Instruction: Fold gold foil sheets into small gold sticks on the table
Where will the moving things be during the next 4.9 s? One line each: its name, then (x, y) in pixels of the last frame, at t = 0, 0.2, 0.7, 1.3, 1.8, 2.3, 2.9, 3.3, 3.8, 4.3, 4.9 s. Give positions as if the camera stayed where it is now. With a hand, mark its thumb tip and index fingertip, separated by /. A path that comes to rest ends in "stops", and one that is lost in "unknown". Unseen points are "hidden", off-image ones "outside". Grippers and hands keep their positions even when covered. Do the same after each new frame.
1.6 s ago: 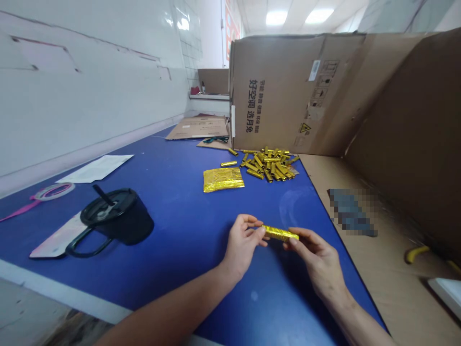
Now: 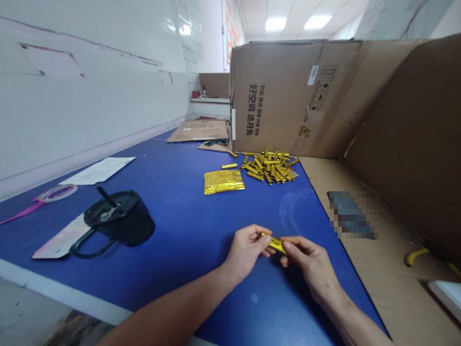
small folded gold foil stick: (277, 244) (272, 239) (268, 237) (276, 206) hidden hidden hidden hidden hidden hidden hidden
gold foil sheet with tan paper back: hidden hidden hidden hidden (224, 181) (226, 181) (263, 187) (278, 239) (277, 247) stops
left hand: (273, 236)/(271, 235) (268, 231)/(267, 230) (260, 223)/(258, 225) (255, 219)/(256, 224) (257, 222)/(259, 229) (258, 223)/(260, 231) (260, 230)/(264, 233) (274, 253)/(280, 249) (275, 263)/(279, 262) (307, 272)/(291, 230) (280, 265)/(272, 227)
right hand: (284, 244)/(280, 242) (283, 245)/(278, 239) (285, 239)/(282, 240) (284, 207)/(286, 211) (244, 190)/(242, 186) (237, 192)/(237, 189) (279, 196)/(278, 200) (286, 276)/(286, 295) (274, 258)/(270, 230) (277, 260)/(271, 230) (283, 248)/(282, 224)

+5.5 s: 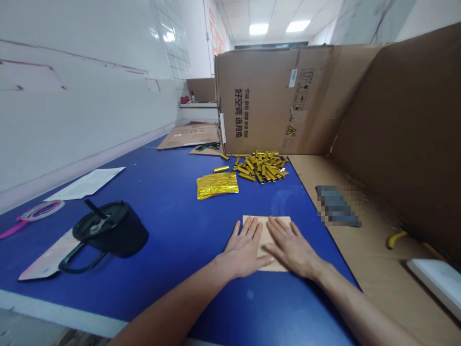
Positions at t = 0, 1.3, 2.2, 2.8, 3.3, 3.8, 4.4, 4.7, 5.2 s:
left hand: (273, 259)/(263, 225) (256, 238)/(252, 226) (255, 231)/(251, 233) (252, 224)/(243, 232) (253, 224)/(244, 234) (254, 227)/(256, 224) (295, 299)/(290, 250) (293, 298)/(287, 248) (291, 294)/(287, 242)
right hand: (267, 249)/(266, 223) (285, 242)/(276, 241) (292, 224)/(292, 229) (290, 227)/(287, 226) (290, 228)/(289, 235) (290, 229)/(291, 238) (291, 235)/(289, 238) (290, 238)/(288, 237) (273, 251)/(268, 229)

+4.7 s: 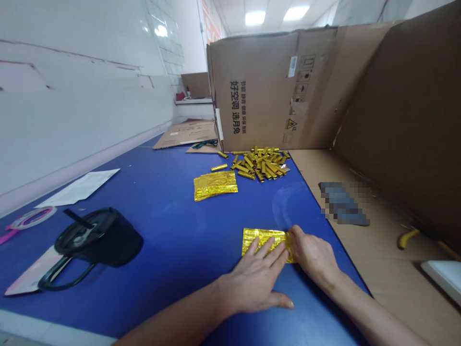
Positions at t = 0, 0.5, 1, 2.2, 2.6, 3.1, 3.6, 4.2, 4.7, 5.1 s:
gold foil sheet with tan paper back: (269, 243) (267, 238) (265, 235) (269, 231) (270, 232) (277, 232) (277, 232) (264, 231) stops
left hand: (298, 308)/(290, 251) (296, 303)/(290, 245) (279, 274)/(263, 229) (266, 218)/(258, 202) (267, 232)/(265, 213) (280, 287)/(274, 247) (284, 297)/(275, 250) (278, 264)/(265, 233) (260, 276)/(258, 238) (249, 229)/(242, 215)
right hand: (293, 239)/(291, 239) (275, 256)/(270, 232) (269, 260)/(268, 230) (261, 304)/(261, 251) (266, 298)/(264, 257) (288, 236)/(288, 235) (278, 256)/(274, 228) (275, 269)/(275, 235) (278, 266)/(276, 234) (281, 257)/(276, 235)

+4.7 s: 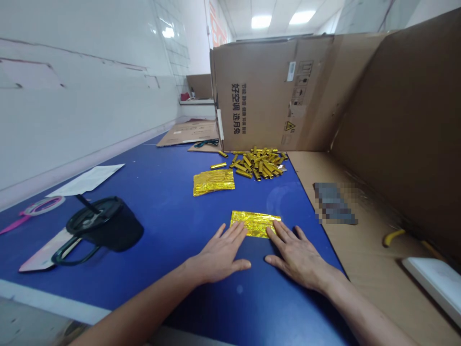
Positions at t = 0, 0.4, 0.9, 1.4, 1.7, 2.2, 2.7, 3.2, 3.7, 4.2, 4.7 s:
gold foil sheet with tan paper back: (256, 224) (257, 225) (256, 227) (264, 217) (261, 220) (266, 221) (266, 230) (265, 225) stops
left hand: (250, 265)/(250, 232) (243, 224)/(237, 210) (238, 222)/(241, 219) (240, 217)/(244, 217) (245, 223)/(246, 212) (246, 226)/(246, 208) (255, 233)/(248, 233) (244, 235)/(247, 230) (242, 231)/(244, 230) (241, 230)/(244, 229) (239, 232)/(239, 233)
right hand: (267, 258)/(268, 230) (271, 249)/(268, 230) (274, 243)/(269, 229) (290, 220)/(291, 215) (286, 224)/(285, 227) (282, 231)/(277, 231) (274, 247)/(273, 229) (283, 239)/(278, 235) (287, 232)/(288, 238) (286, 229)/(291, 235) (286, 228)/(288, 234)

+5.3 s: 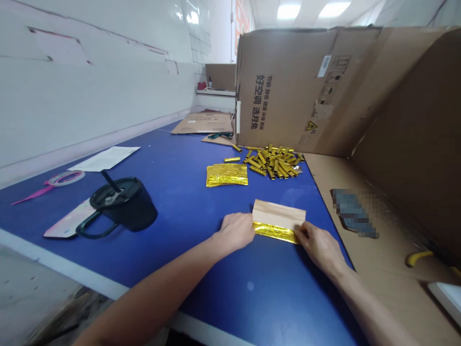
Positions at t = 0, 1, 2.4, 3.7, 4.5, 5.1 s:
gold foil sheet with tan paper back: (278, 222) (281, 221) (281, 227) (281, 235) (280, 240) (277, 243)
left hand: (251, 227)/(250, 228) (289, 267)/(280, 239) (269, 233)/(267, 215) (262, 228)/(262, 208) (270, 244)/(272, 219) (269, 239)/(273, 217)
right hand: (297, 231)/(300, 237) (299, 233)/(302, 241) (264, 286)/(262, 258) (261, 288)/(259, 273) (257, 295)/(251, 268) (260, 294)/(254, 275)

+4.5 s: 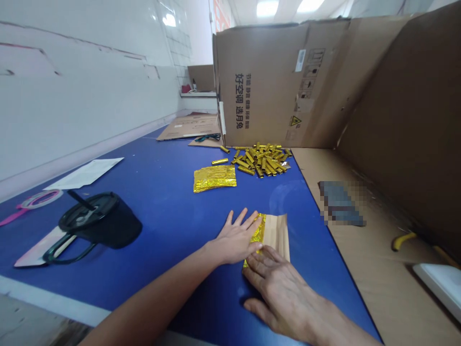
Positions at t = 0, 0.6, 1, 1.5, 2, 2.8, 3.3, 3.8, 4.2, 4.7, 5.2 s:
gold foil sheet with tan paper back: (269, 240) (267, 244) (262, 280) (265, 288) (263, 283) (253, 262) (258, 253) (260, 250) (263, 240) (263, 244) (268, 247)
left hand: (261, 245)/(262, 219) (260, 240)/(263, 216) (272, 272)/(270, 222) (267, 266)/(265, 235) (262, 265)/(256, 258) (250, 239)/(244, 243) (244, 230)/(239, 236) (244, 223)/(244, 227) (244, 217)/(243, 221) (245, 224)/(242, 223) (254, 242)/(264, 237)
right hand: (246, 302)/(241, 274) (248, 301)/(243, 281) (273, 253)/(268, 244) (278, 253)/(279, 259) (272, 251)/(274, 260) (278, 236)/(281, 249) (283, 231)/(286, 244) (284, 230)/(287, 241) (284, 225)/(293, 239) (284, 231)/(286, 240) (286, 232)/(288, 239)

